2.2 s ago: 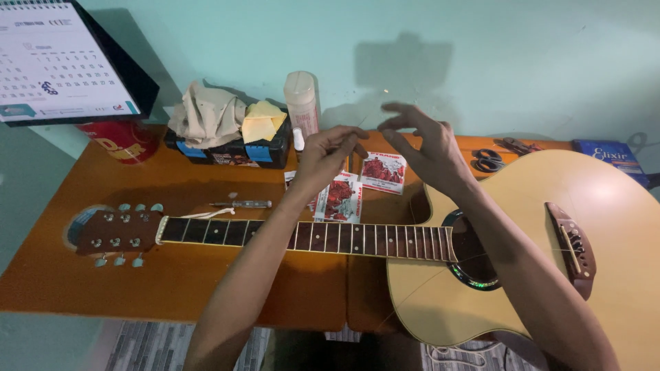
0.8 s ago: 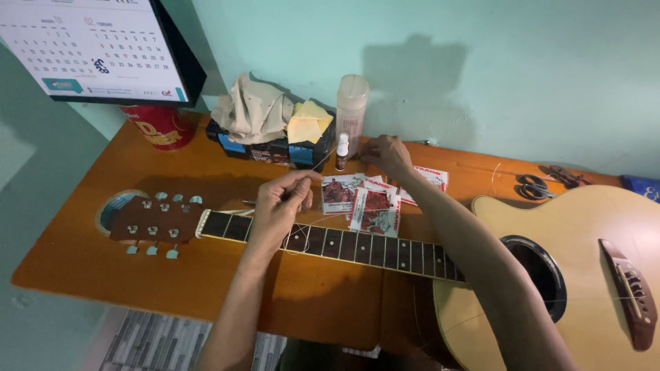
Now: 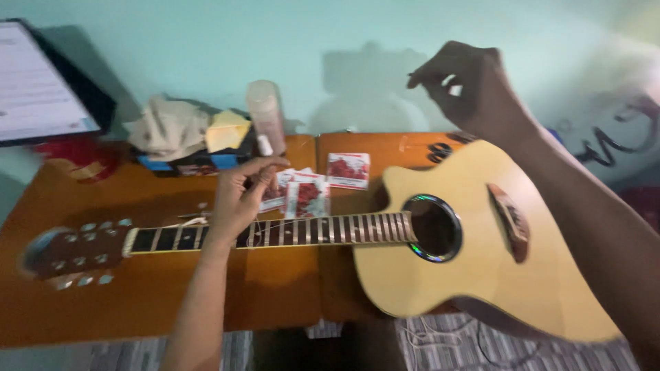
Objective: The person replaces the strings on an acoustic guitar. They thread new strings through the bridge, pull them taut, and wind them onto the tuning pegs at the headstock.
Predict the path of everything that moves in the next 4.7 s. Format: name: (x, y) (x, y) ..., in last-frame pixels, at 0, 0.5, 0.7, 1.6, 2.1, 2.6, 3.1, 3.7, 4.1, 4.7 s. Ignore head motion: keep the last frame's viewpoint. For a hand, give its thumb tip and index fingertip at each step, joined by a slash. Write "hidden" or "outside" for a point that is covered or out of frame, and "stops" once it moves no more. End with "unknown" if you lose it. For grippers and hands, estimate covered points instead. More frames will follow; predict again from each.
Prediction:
thin metal guitar string: (284, 167) (495, 192) (521, 209) (514, 210) (516, 220) (482, 184) (453, 162) (446, 165) (449, 169) (453, 185)
small bridge pin: (410, 76) (585, 195) (592, 214) (539, 214) (526, 225) (542, 225) (530, 226) (518, 217) (523, 225) (523, 224)
left hand: (278, 172)/(289, 169) (466, 187)/(486, 188) (495, 206)/(517, 214) (503, 228)/(515, 213) (510, 222)/(519, 225) (508, 220)/(504, 219) (512, 219)/(501, 216) (512, 219)/(500, 218) (513, 219)/(506, 219) (506, 213)/(513, 207)
right hand: (433, 79)/(410, 86) (585, 214)/(579, 201) (582, 231)/(586, 215) (538, 223)/(536, 217) (524, 233)/(522, 228) (552, 230)/(548, 221) (532, 227)/(531, 223) (526, 223)/(525, 227) (530, 230)/(527, 234) (537, 233)/(527, 234)

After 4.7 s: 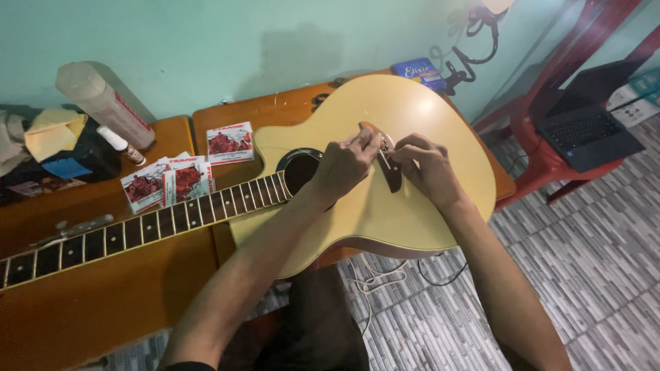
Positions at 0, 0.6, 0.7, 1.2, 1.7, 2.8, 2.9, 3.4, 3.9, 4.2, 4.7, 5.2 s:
red and white string packet: (230, 143) (230, 143) (230, 143) (230, 143) (230, 143) (230, 143) (230, 143) (230, 143) (230, 143) (230, 143) (247, 147) (198, 110)
thin metal guitar string: (322, 132) (318, 144) (315, 141) (302, 144) (303, 142) (359, 146) (321, 149) (266, 167) (345, 131) stops
left hand: (373, 146)/(377, 138) (376, 153)/(383, 146) (374, 152)/(381, 145) (374, 148)/(380, 143) (376, 151)/(384, 144) (331, 152)/(336, 152) (284, 151)/(286, 158) (153, 190)/(156, 184) (166, 186)/(158, 215) (172, 199)/(172, 214) (177, 200)/(180, 205) (163, 104)/(161, 127)
right hand: (402, 158)/(392, 161) (406, 175)/(392, 166) (401, 170)/(394, 162) (382, 145)/(381, 150) (382, 145)/(387, 153) (393, 146)/(387, 140) (394, 145)/(388, 139) (387, 150)/(385, 151) (304, 140)/(299, 137) (233, 130)/(233, 119) (250, 153)/(250, 129) (210, 113)/(212, 96)

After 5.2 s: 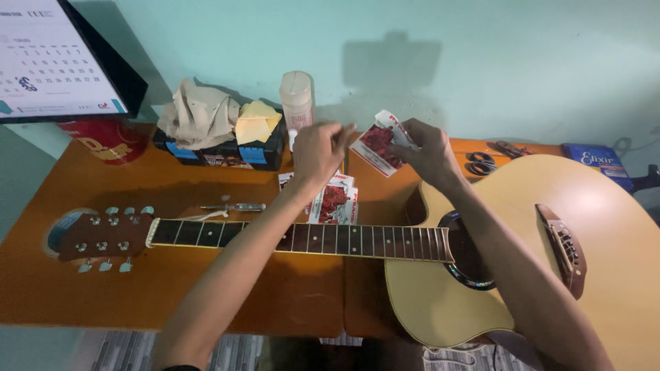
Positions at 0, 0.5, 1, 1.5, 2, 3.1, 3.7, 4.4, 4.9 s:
red and white string packet: (381, 144) (379, 157) (379, 147) (366, 152) (350, 153) (319, 205) (332, 218) stops
thin metal guitar string: hidden hidden hidden hidden (417, 135) (406, 119) (386, 131) (385, 148) (389, 141)
left hand: (358, 132)/(343, 149) (371, 147)/(362, 155) (363, 148)/(360, 114) (355, 145)/(356, 136) (343, 155)/(348, 149) (329, 172)/(330, 171) (365, 110)/(373, 121) (388, 141)/(386, 162) (376, 122)/(381, 136)
right hand: (388, 149)/(395, 134) (380, 159)/(404, 123) (385, 154)/(389, 134) (386, 161)/(381, 164) (424, 137)/(416, 144) (429, 133)/(421, 141) (397, 146)/(392, 151) (392, 154)/(392, 153) (396, 155)/(398, 151)

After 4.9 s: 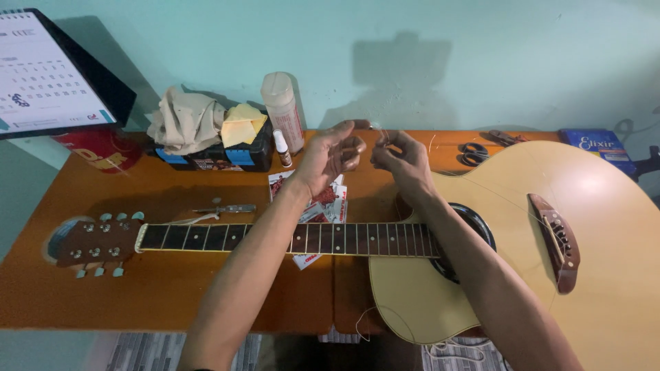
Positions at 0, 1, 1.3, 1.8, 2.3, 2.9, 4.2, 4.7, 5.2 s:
thin metal guitar string: (366, 136) (371, 132) (359, 143) (375, 151) (412, 153) (395, 158) (317, 161) (329, 166) (337, 139)
left hand: (350, 117)/(357, 131) (341, 116)/(360, 97) (334, 110)/(373, 118) (351, 119)/(374, 136) (337, 114)/(351, 118) (356, 121)/(371, 147) (216, 183)/(197, 206) (239, 192)/(250, 175) (344, 124)/(355, 126)
right hand: (376, 150)/(377, 145) (387, 142)/(383, 130) (370, 149)/(389, 103) (398, 130)/(384, 143) (413, 139)/(412, 124) (405, 140)/(399, 130) (440, 127)/(426, 125) (390, 137)/(377, 138) (356, 166)/(347, 164)

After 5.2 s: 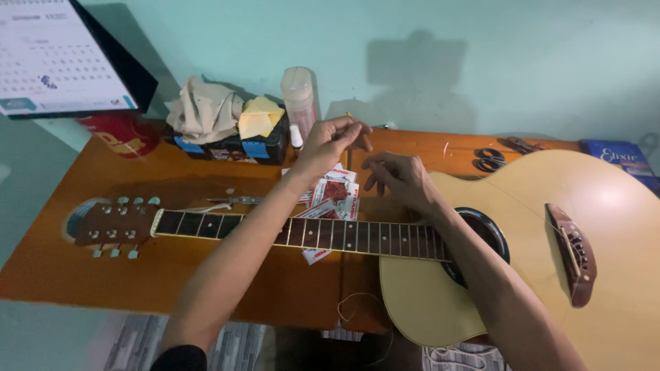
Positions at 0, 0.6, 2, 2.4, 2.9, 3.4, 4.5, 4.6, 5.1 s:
thin metal guitar string: (356, 139) (326, 183) (302, 184) (320, 171) (554, 253) (464, 233) (460, 240) stops
small bridge pin: hidden hidden (320, 141) (458, 147) outside outside (608, 280) (602, 279) (594, 272)
left hand: (364, 124)/(374, 127) (299, 206)/(309, 193) (295, 203)/(308, 194) (304, 179)/(327, 168) (565, 255)/(553, 250) (560, 251)/(567, 253) (565, 269)/(564, 267) stops
right hand: (373, 167)/(363, 165) (352, 183)/(355, 182) (321, 145)/(321, 141) (461, 158)/(454, 144) outside outside (617, 267)/(610, 257) (615, 268)/(608, 256) (603, 271)/(610, 262)

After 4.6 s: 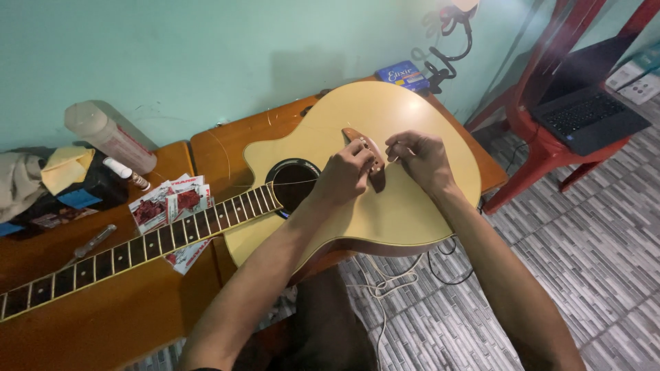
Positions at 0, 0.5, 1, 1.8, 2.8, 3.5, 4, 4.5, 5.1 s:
small bridge pin: (393, 161) (381, 158) (379, 157) (380, 156) (376, 159) (380, 163) (381, 162) (378, 163) (377, 158)
right hand: (396, 149)/(388, 143) (387, 155)/(383, 146) (382, 153)/(378, 150) (383, 153)/(383, 141) (385, 162)/(375, 165) (387, 162)/(380, 159) (385, 166)/(387, 168) (386, 163)/(383, 159) (377, 162)/(382, 156)

